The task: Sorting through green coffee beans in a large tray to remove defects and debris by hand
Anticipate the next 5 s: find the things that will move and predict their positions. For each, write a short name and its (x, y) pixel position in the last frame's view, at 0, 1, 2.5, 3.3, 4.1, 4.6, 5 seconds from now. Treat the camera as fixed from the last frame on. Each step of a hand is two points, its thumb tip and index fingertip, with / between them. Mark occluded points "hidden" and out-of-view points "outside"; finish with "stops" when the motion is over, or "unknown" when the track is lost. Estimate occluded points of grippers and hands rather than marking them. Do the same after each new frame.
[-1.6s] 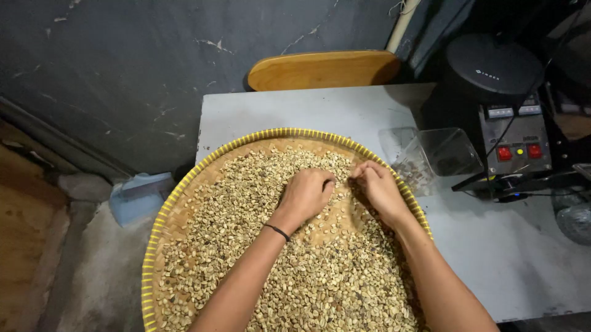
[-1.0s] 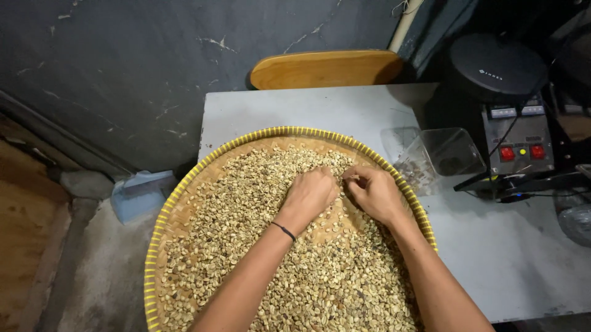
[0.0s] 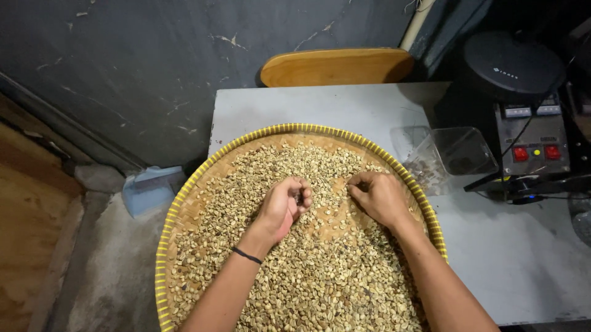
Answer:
left hand: (300, 184)/(305, 186) (330, 181)/(328, 185) (319, 230)/(309, 193) (319, 228)/(307, 195) (284, 205)/(269, 178) (295, 210)/(278, 178) (326, 219)/(318, 183)
right hand: (349, 189)/(346, 184) (361, 170)/(359, 179) (397, 158)/(414, 181) (455, 139)/(448, 128) (300, 253)/(292, 215) (333, 267)/(318, 244) (359, 205)/(350, 200)

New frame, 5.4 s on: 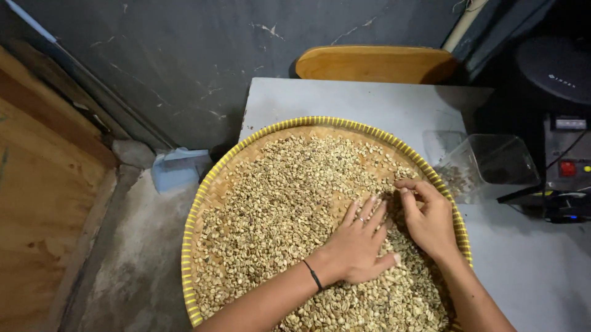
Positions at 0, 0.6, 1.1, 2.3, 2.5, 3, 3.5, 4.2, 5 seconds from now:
left hand: (398, 256)/(387, 226) (298, 206)/(307, 197) (297, 199)/(307, 195) (314, 202)/(313, 202) (315, 202)/(308, 203) (313, 204)/(308, 202) (315, 199)/(309, 198) (320, 198)/(328, 199) (332, 224)/(330, 227)
right hand: (404, 190)/(394, 184) (351, 222)/(349, 192) (326, 210)/(326, 208) (364, 191)/(345, 191) (358, 206)/(350, 206) (352, 223)/(347, 221) (361, 214)/(354, 210) (347, 222)/(343, 221) (355, 221)/(349, 221)

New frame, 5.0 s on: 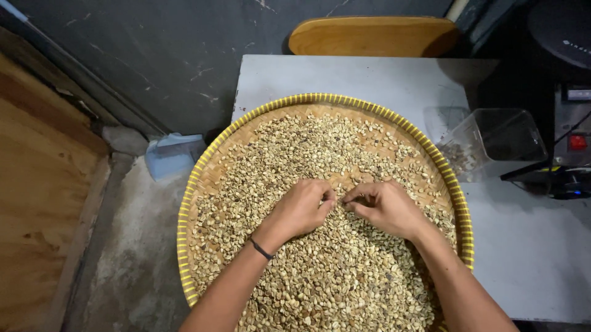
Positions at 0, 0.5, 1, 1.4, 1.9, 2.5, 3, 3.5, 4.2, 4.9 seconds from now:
left hand: (328, 209)/(326, 212) (317, 173)/(322, 176) (330, 203)/(336, 212) (337, 220)/(345, 220) (337, 215)/(346, 214) (341, 211)/(347, 217) (340, 199)/(337, 204) (298, 158)/(303, 166) (324, 184)/(331, 183) (320, 172)/(323, 182)
right hand: (351, 205)/(345, 205) (344, 215)/(346, 213) (372, 184)/(366, 182) (361, 215)/(353, 213) (362, 205)/(360, 207) (372, 198)/(369, 195) (373, 191)/(359, 199) (350, 205)/(344, 203) (368, 184)/(366, 177) (350, 156)/(347, 152)

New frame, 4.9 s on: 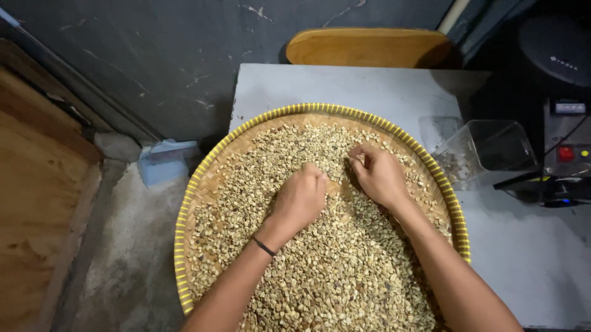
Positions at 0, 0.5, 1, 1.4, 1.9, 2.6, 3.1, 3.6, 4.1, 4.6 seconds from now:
left hand: (321, 181)/(323, 190) (285, 157)/(292, 165) (274, 153)/(282, 153) (288, 160)/(295, 140) (311, 186)/(312, 197) (300, 183)/(302, 186) (319, 189)/(327, 188) (327, 196)/(325, 199) (291, 164)/(301, 172) (293, 160)/(303, 166)
right hand: (350, 165)/(347, 160) (333, 171)/(329, 166) (336, 192)/(329, 186) (331, 196)/(324, 195) (350, 172)/(347, 172) (316, 178)/(312, 175) (354, 161)/(353, 167) (353, 176)/(342, 182) (338, 188)/(335, 186) (339, 169)/(330, 166)

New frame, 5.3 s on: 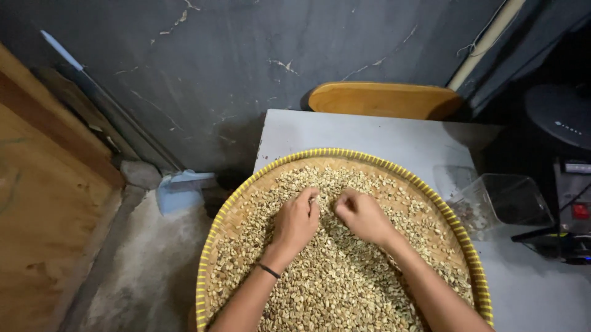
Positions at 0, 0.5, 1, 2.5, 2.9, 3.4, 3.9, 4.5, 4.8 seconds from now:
left hand: (315, 209)/(322, 198) (320, 195)/(324, 194) (313, 214)/(312, 215) (320, 231)/(323, 226) (321, 226)/(324, 227) (300, 193)/(304, 198) (301, 196)/(307, 204) (339, 208)/(354, 204) (392, 250)/(386, 207)
right hand: (336, 213)/(336, 213) (351, 196)/(350, 198) (331, 210)/(332, 212) (335, 219)/(334, 218) (347, 201)/(346, 207) (325, 221)/(322, 222) (319, 226)/(319, 222) (355, 228)/(352, 228) (368, 221)/(355, 221)

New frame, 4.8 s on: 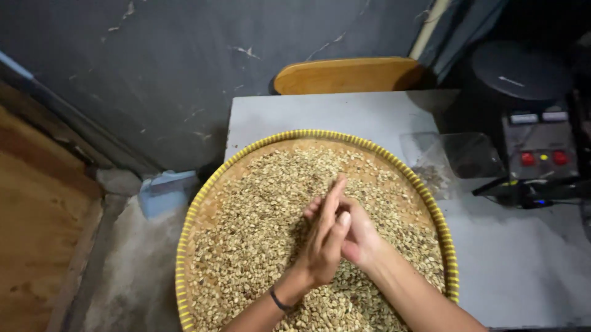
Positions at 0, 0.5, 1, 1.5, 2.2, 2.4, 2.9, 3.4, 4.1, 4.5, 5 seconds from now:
left hand: (346, 214)/(343, 176) (322, 226)/(311, 198) (314, 231)/(305, 201) (327, 233)/(311, 199) (291, 212)/(273, 183) (286, 208)/(272, 182) (288, 201)/(291, 180) (286, 197)/(293, 193) (293, 196)/(294, 195) (294, 193)/(291, 193) (306, 202)/(309, 198)
right hand: (334, 193)/(321, 195) (350, 227)/(370, 236) (464, 150)/(461, 151) (449, 158)/(437, 150) (295, 227)/(301, 191) (285, 269)/(282, 225) (334, 255)/(315, 248) (314, 201)/(312, 198) (327, 188)/(327, 185) (337, 180)/(326, 185) (324, 185)/(322, 182)

